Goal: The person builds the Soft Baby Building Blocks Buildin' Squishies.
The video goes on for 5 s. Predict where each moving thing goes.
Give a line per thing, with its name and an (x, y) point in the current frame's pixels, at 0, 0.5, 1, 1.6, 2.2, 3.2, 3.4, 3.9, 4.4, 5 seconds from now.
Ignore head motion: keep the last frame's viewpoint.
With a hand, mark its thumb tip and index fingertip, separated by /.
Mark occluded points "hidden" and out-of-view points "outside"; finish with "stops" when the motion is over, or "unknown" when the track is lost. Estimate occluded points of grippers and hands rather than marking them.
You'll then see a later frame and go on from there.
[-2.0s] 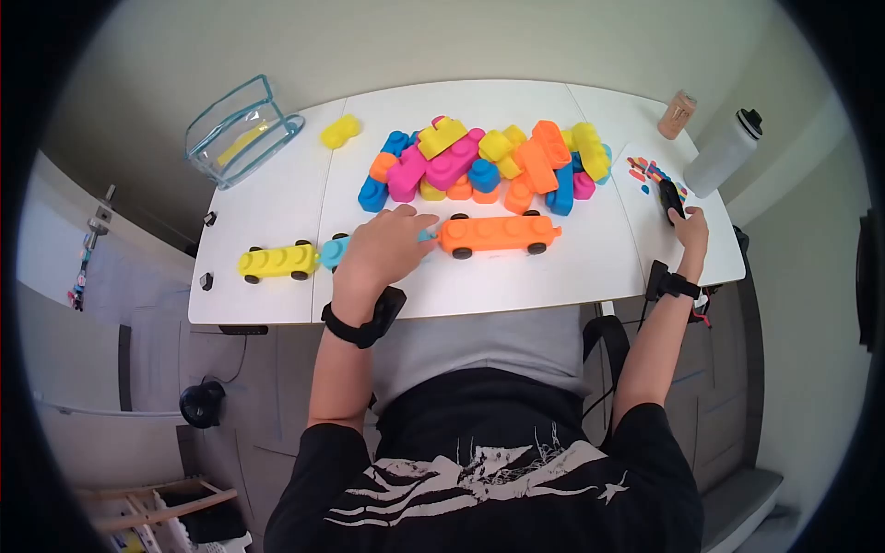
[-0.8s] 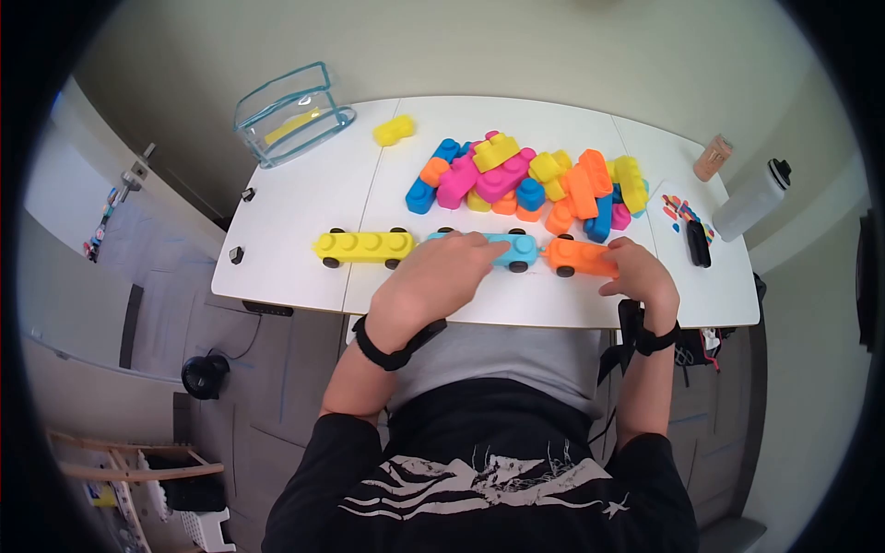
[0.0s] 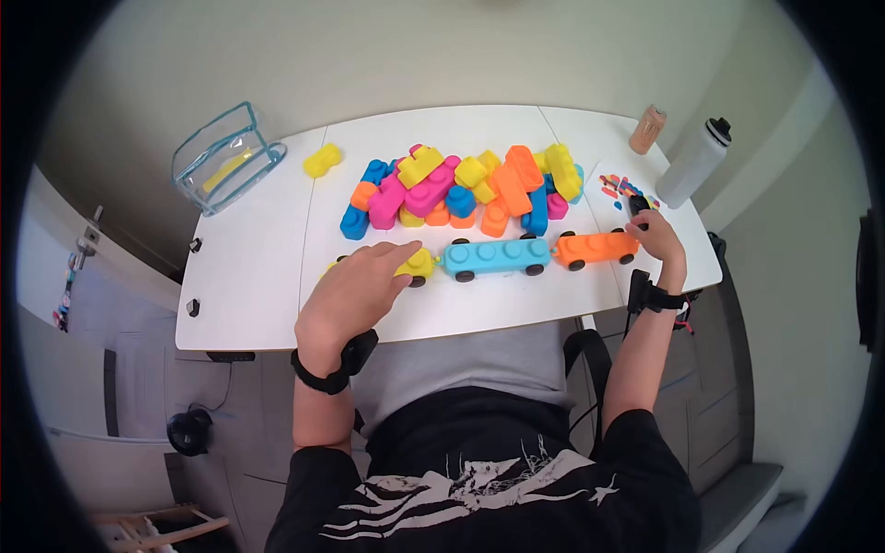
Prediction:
small black case: (640, 209) (652, 221) (680, 236) (680, 243) (679, 251) stops
small pink block: (382, 218) (382, 218) (382, 218) (382, 218) (385, 221) (335, 268) (333, 268) hidden hidden (341, 272)
long pink block: (431, 187) (431, 187) (431, 187) (431, 187) (431, 187) (431, 187) (431, 187) (431, 187) (429, 179) (378, 245)
left hand: (405, 279)/(416, 243) (395, 271)/(403, 237) (352, 239)/(351, 220) (363, 227)/(374, 217) (381, 229)/(368, 213) (328, 277)/(340, 254) (324, 277)/(336, 253) (418, 208)/(407, 191) (416, 184)/(407, 172) (347, 245)/(352, 231)
right hand: (625, 232)/(630, 229) (648, 238)/(654, 242) (653, 235)/(664, 237) (644, 230)/(650, 201) (669, 222)/(675, 198) (637, 235)/(636, 196) (641, 234)/(643, 197) (650, 232)/(651, 196) (688, 207)/(689, 185) (666, 211)/(664, 185)

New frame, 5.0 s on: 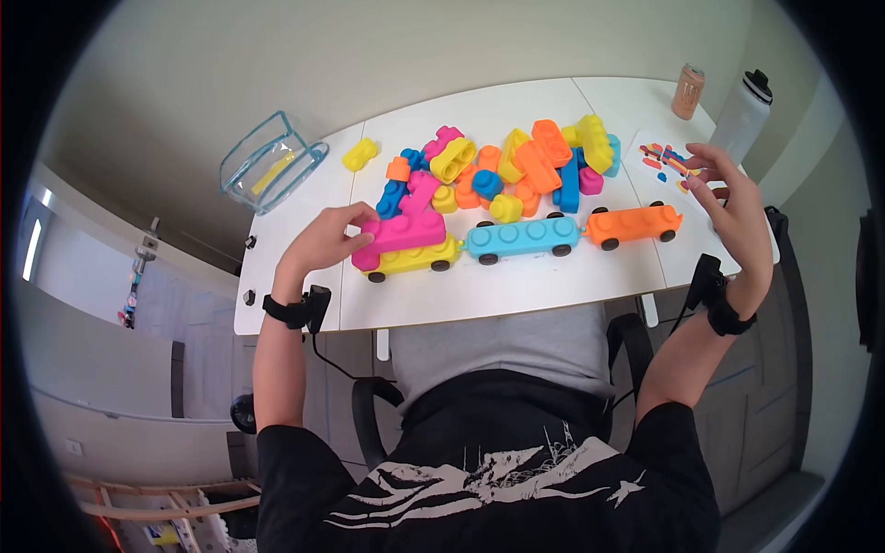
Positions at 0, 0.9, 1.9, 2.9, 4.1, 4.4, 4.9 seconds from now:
long pink block: (404, 232) (412, 244) (416, 246) hidden (409, 248) stops
small yellow block: (506, 207) (506, 207) (506, 207) (508, 209) (374, 246) stops
left hand: (370, 235)/(376, 222) (378, 248)/(384, 231) (397, 268)/(403, 238) (498, 218)/(477, 212) (364, 250)/(363, 235) (366, 251)/(367, 236) (358, 251)/(360, 231)

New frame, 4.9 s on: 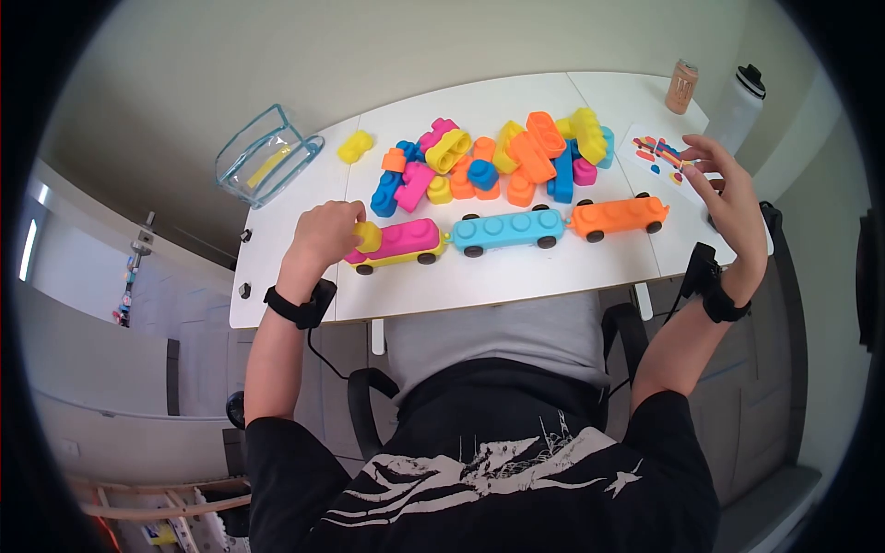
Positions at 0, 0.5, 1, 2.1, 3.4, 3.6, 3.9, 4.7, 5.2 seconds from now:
small orange block: (394, 160) (394, 160) (396, 159) (380, 155) (365, 194) (365, 194) (365, 194) hidden hidden
small blue block: (415, 152) (415, 152) (415, 152) (415, 152) (419, 130) (414, 114) (400, 121) (417, 140) (428, 153)
long yellow block: (448, 151) (448, 151) (448, 151) (448, 151) (448, 151) (448, 151) (448, 151) (447, 147) (464, 125)
left hand: (354, 240)/(356, 221) (361, 194)/(354, 181) (387, 191)/(382, 181) (383, 170)/(387, 150) (408, 150)/(418, 127) (405, 133)/(409, 109) (395, 141)/(399, 113) (447, 155)/(448, 132) (467, 126)/(463, 102)

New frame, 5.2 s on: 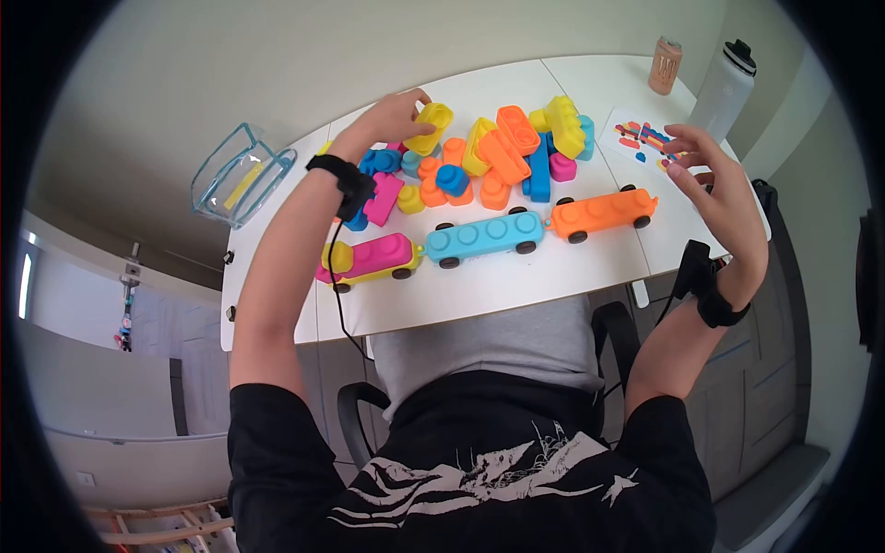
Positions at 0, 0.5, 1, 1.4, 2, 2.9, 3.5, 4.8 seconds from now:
small orange block: hidden hidden hidden hidden hidden hidden (323, 203) (345, 247)
long yellow block: (429, 129) (451, 135) stops
light blue block: (411, 163) (411, 163) (419, 151) (410, 127) (353, 250) (334, 274) stops
left hand: (432, 130)/(426, 104) (437, 123)/(436, 119) (409, 167)/(408, 150) (393, 129)/(398, 114) (339, 249)/(351, 232) (357, 248)/(367, 214) (314, 208)/(315, 195) (414, 188)/(411, 173)

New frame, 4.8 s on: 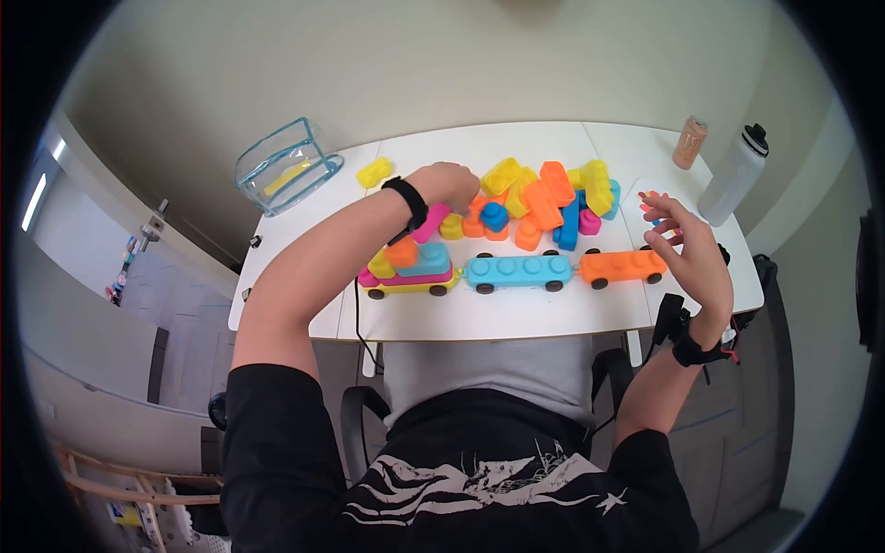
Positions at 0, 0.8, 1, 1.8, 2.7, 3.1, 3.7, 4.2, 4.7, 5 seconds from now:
small orange block: (401, 252) (401, 252) (401, 252) (401, 252) (369, 249) (347, 249) stops
small orange block: (473, 225) (449, 208) (429, 237) (425, 248) (381, 251) stops
medium orange block: (527, 232) (527, 232) (527, 232) (527, 232) (527, 232) (527, 232) (529, 233) (521, 232) (506, 226) (506, 226)
long orange block: (542, 205) (542, 205) (542, 205) (542, 205) (542, 205) (542, 205) (542, 205) (542, 205) (526, 200) (457, 222)
left hand: (464, 216)/(462, 202) (440, 211)/(437, 191) (424, 241)/(431, 217) (418, 255)/(430, 236) (369, 268)/(378, 242) (357, 251)/(373, 214) (406, 225)/(412, 199) (366, 207)/(368, 191) (380, 215)/(380, 195) (438, 255)/(435, 196)
right hand: (647, 236)/(647, 203) (647, 237)/(649, 205) (647, 237)/(647, 205) (713, 214)/(715, 189) (723, 202)/(704, 191) (653, 227)/(654, 205) (541, 240)/(535, 226) (546, 229)/(536, 219) (539, 184)/(534, 173) (458, 231)/(459, 205)

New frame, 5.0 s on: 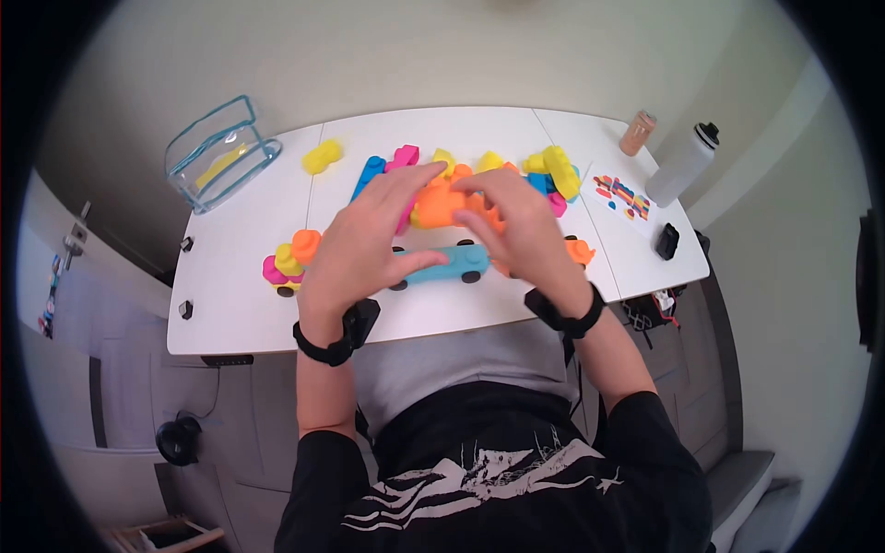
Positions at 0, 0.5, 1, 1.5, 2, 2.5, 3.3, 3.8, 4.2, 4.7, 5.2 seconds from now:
long orange block: (454, 205) (434, 207) (427, 243) (431, 251) stops
small blue block: (468, 201) (468, 201) (468, 201) (468, 201) (468, 201) (468, 201) (468, 201) (468, 201) (465, 201) (442, 210) (386, 236)
left hand: (439, 242)/(440, 173) (410, 225)/(409, 180) (361, 220)/(349, 166) (388, 260)/(394, 243) (395, 265)/(391, 259) (392, 251)/(391, 226) (381, 253)/(378, 219) unknown
right hand: (457, 215)/(460, 186) (473, 232)/(481, 192) (472, 255)/(471, 227) (477, 260)/(474, 235) (476, 266)/(474, 240) (505, 234)/(505, 210) (532, 225)/(538, 208) (519, 209)/(523, 191) (479, 205)/(479, 187) (461, 217)/(458, 192) (457, 243)/(450, 211)

